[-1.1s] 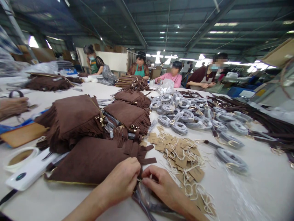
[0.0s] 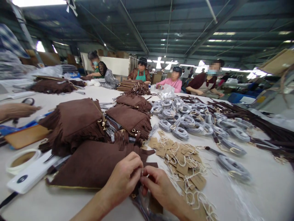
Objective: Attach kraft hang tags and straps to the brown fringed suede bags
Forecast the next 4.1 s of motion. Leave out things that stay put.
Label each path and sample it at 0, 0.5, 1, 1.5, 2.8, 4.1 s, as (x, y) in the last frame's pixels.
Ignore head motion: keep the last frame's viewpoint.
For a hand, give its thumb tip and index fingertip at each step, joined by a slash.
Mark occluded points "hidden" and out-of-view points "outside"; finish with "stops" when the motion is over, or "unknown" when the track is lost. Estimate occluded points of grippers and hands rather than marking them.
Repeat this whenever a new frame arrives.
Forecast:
brown fringed suede bag: (94, 166) (93, 166) (88, 150) hidden (96, 166) (94, 166)
kraft hang tag with string: (156, 204) hidden hidden hidden (155, 199) (148, 178)
left hand: (139, 168)/(140, 176) (138, 178)/(141, 177) (138, 153)/(136, 153) unknown

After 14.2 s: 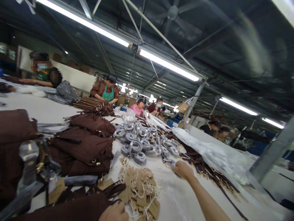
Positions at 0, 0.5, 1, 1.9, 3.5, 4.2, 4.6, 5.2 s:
coiled plastic-wrapped strap with gold clasps: (174, 166) (131, 200) outside outside hidden hidden outside outside
right hand: (172, 167)/(174, 167) (129, 212)/(136, 214) (111, 213)/outside (102, 194)/(109, 220) unknown

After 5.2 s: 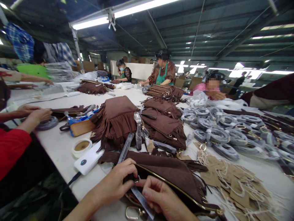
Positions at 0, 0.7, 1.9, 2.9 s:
coiled plastic-wrapped strap with gold clasps: (142, 206) (142, 202) (155, 213) (154, 213)
left hand: (131, 182)/(136, 181) (132, 184)/(138, 183) (152, 191)/(148, 199) (148, 186)/(143, 194)
right hand: (141, 191)/(149, 197) (139, 187)/(142, 193) (161, 163)/(154, 173) (148, 183)/(147, 186)

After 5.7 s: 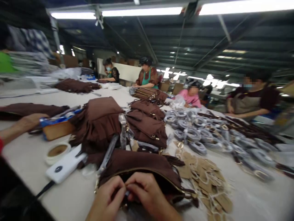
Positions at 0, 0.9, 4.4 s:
brown fringed suede bag: (145, 171) (141, 174) (141, 179)
coiled plastic-wrapped strap with gold clasps: (131, 209) (133, 219) hidden
left hand: (125, 190)/(121, 204) (124, 190)/(122, 204) (124, 199)/(130, 195)
right hand: (124, 185)/(123, 194) (129, 191)/(128, 203) (157, 199)/(151, 199)

